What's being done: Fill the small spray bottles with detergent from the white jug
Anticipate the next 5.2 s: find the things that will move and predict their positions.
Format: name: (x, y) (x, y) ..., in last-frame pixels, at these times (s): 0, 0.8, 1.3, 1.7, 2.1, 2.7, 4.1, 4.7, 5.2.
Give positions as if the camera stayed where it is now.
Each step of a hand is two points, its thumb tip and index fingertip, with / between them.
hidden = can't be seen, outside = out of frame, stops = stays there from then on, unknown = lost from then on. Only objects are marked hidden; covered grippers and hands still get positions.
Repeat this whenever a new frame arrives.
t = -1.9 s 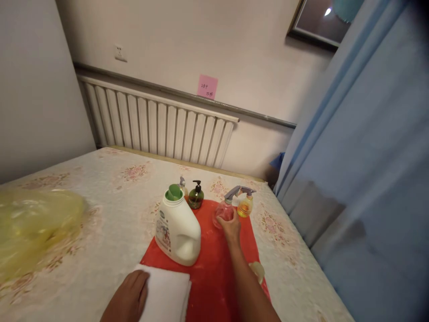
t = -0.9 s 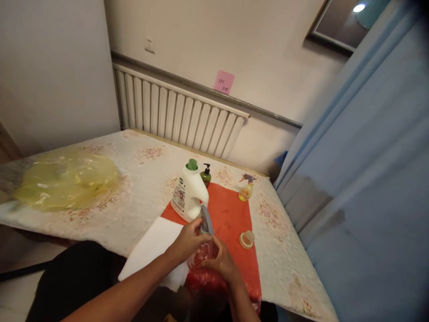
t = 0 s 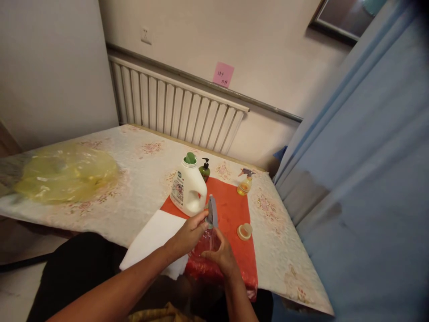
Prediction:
pink translucent spray bottle: (205, 243) (205, 246) (205, 247) (205, 247) (202, 249) (201, 251) (194, 250) (216, 189) (208, 165)
grey spray head with pale green collar: (212, 213) (212, 216) (212, 216) (210, 215) (210, 217) (209, 217) (171, 182) (156, 186) (154, 186)
left hand: (210, 224)/(216, 219) (210, 229)/(214, 223) (209, 231)/(212, 230) (211, 230)/(211, 225) (208, 231)/(212, 225) (208, 233)/(210, 223) (173, 192)/(179, 186) (153, 194)/(161, 188) (153, 192)/(160, 188)
right hand: (199, 256)/(207, 226) (198, 257)/(205, 227) (197, 259)/(204, 230) (194, 258)/(201, 230) (195, 261)/(202, 232) (193, 259)/(200, 232) (191, 263)/(198, 230) (212, 197)/(218, 178) (211, 173)/(210, 156)

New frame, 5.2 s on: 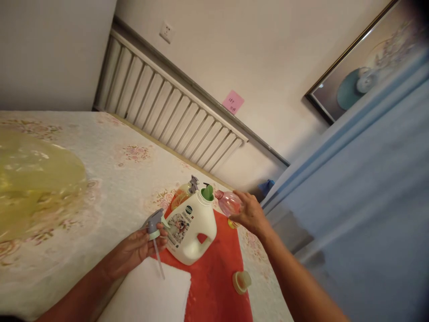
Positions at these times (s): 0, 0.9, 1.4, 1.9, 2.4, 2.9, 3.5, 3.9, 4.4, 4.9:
pink translucent spray bottle: (229, 203) (230, 197) (230, 195) (231, 194) (229, 191) (227, 189) (225, 189) (225, 189) (226, 195) (230, 228)
grey spray head with pale green collar: (155, 223) (155, 224) (155, 224) (155, 223) (156, 224) (156, 223) (156, 224) (156, 224) (152, 231) (163, 231)
left hand: (152, 234)/(162, 225) (155, 234)/(163, 226) (155, 235)/(163, 227) (154, 235)/(162, 227) (154, 235)/(162, 227) (155, 234)/(164, 227) (154, 235)/(164, 227) (154, 235)/(164, 227) (152, 242)/(161, 233) (167, 242)/(169, 236)
right hand: (233, 215)/(232, 193) (239, 207)/(231, 187) (241, 204)/(231, 184) (242, 201)/(232, 182) (242, 198)/(230, 179) (240, 193)/(227, 178) (239, 193)/(225, 177) (239, 193)/(226, 179) (237, 203)/(228, 183) (228, 241)/(232, 215)

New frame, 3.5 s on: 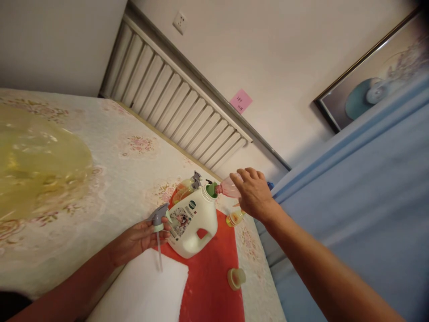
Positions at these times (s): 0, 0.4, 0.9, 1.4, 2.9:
pink translucent spray bottle: (231, 187) (230, 187) (231, 193) (233, 227) (224, 304)
grey spray head with pale green collar: (160, 216) (159, 216) (153, 220) (153, 213) (196, 239)
left hand: (157, 226)/(167, 219) (158, 226)/(167, 219) (155, 233)/(163, 224) (172, 234)/(173, 228) (234, 280)/(231, 261)
right hand: (244, 193)/(231, 176) (244, 193)/(231, 177) (241, 202)/(234, 182) (229, 238)/(234, 213) outside/(222, 271)

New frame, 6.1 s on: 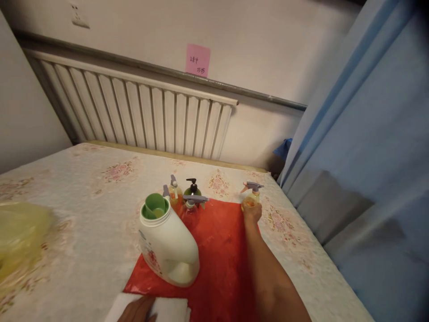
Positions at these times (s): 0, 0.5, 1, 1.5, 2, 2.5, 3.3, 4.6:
yellow translucent spray bottle: (251, 202) (272, 196) (265, 231) outside outside outside (213, 259) (206, 206)
grey spray head with peach trigger: (253, 186) (276, 178) (281, 195) outside outside outside (59, 296) (83, 274)
right hand: (245, 201)/(254, 203) (268, 195)/(275, 196) (258, 242)/(261, 225) outside outside outside (203, 293)/(205, 239) (201, 235)/(195, 195)

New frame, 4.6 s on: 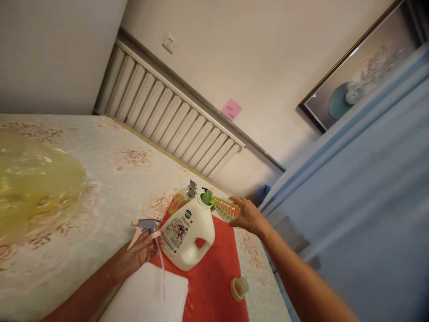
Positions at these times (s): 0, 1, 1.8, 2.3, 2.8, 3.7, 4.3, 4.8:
yellow translucent spray bottle: (227, 209) (230, 205) (229, 203) (229, 202) (228, 198) (225, 197) (231, 216) (226, 255)
grey spray head with peach trigger: (147, 225) (148, 225) (147, 225) (147, 225) (147, 225) (146, 225) (124, 248) (178, 225)
left hand: (156, 236)/(159, 230) (156, 237)/(161, 231) (156, 235)/(160, 230) (156, 235)/(160, 230) (156, 235)/(160, 230) (154, 236)/(158, 231) (141, 258)/(144, 250) (198, 238)/(196, 225)
right hand: (231, 224)/(228, 199) (237, 218)/(232, 194) (240, 215)/(232, 191) (241, 211)/(231, 190) (242, 205)/(229, 187) (239, 201)/(225, 187) (232, 230)/(233, 205) unknown

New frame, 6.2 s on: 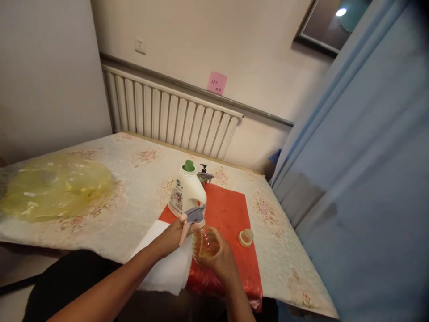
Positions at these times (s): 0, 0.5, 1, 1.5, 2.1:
yellow translucent spray bottle: (205, 244) (205, 251) (204, 251) (204, 250) (227, 218)
grey spray head with peach trigger: (194, 215) (199, 217) (201, 213) (201, 211) (230, 192)
left hand: (203, 227)/(206, 218) (205, 231)/(210, 224) (206, 224)/(210, 219) (207, 222)/(211, 216) (184, 232)/(185, 230)
right hand: (199, 258)/(204, 229) (197, 266)/(201, 233) (197, 264)/(204, 231) (198, 262)/(205, 229) (223, 223)/(230, 207)

